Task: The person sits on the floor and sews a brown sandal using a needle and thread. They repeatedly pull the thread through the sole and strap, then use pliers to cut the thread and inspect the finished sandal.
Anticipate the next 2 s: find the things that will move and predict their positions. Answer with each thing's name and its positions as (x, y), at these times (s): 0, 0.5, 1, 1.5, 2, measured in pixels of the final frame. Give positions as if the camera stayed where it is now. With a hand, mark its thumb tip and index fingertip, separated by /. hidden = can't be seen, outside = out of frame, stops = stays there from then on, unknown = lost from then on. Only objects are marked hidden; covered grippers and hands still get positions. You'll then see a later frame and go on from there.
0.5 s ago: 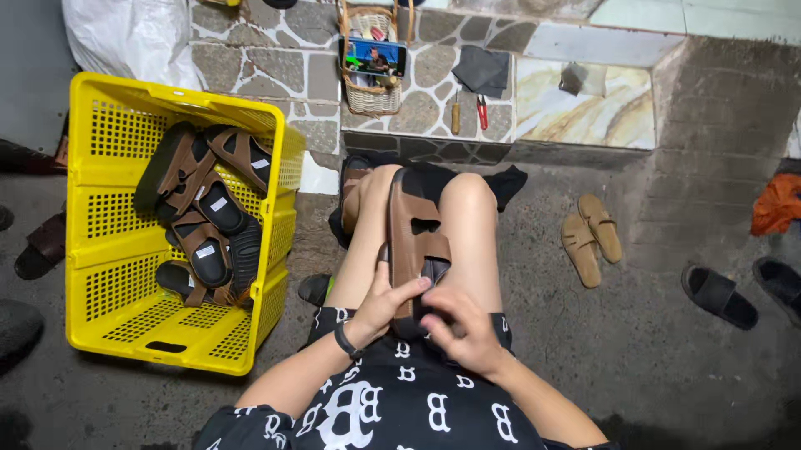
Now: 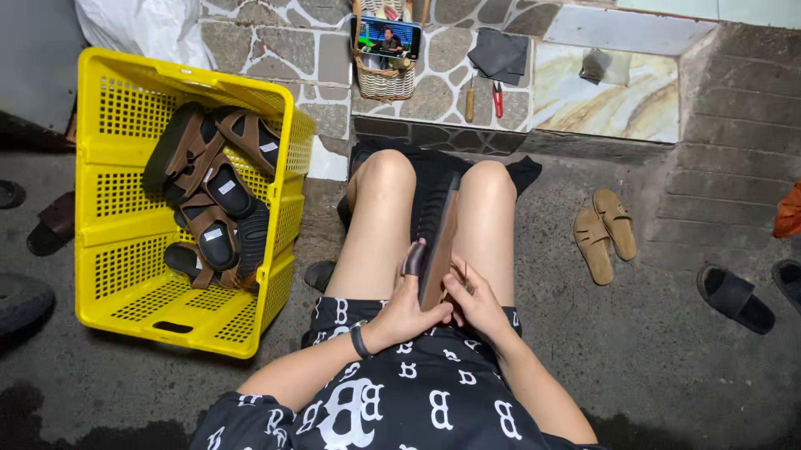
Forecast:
left hand: (451, 309)/(421, 235) (449, 334)/(431, 252) (441, 329)/(435, 254) stops
right hand: (447, 278)/(447, 253) (445, 290)/(453, 255) (453, 273)/(460, 245) (457, 264)/(469, 236) (455, 265)/(460, 245)

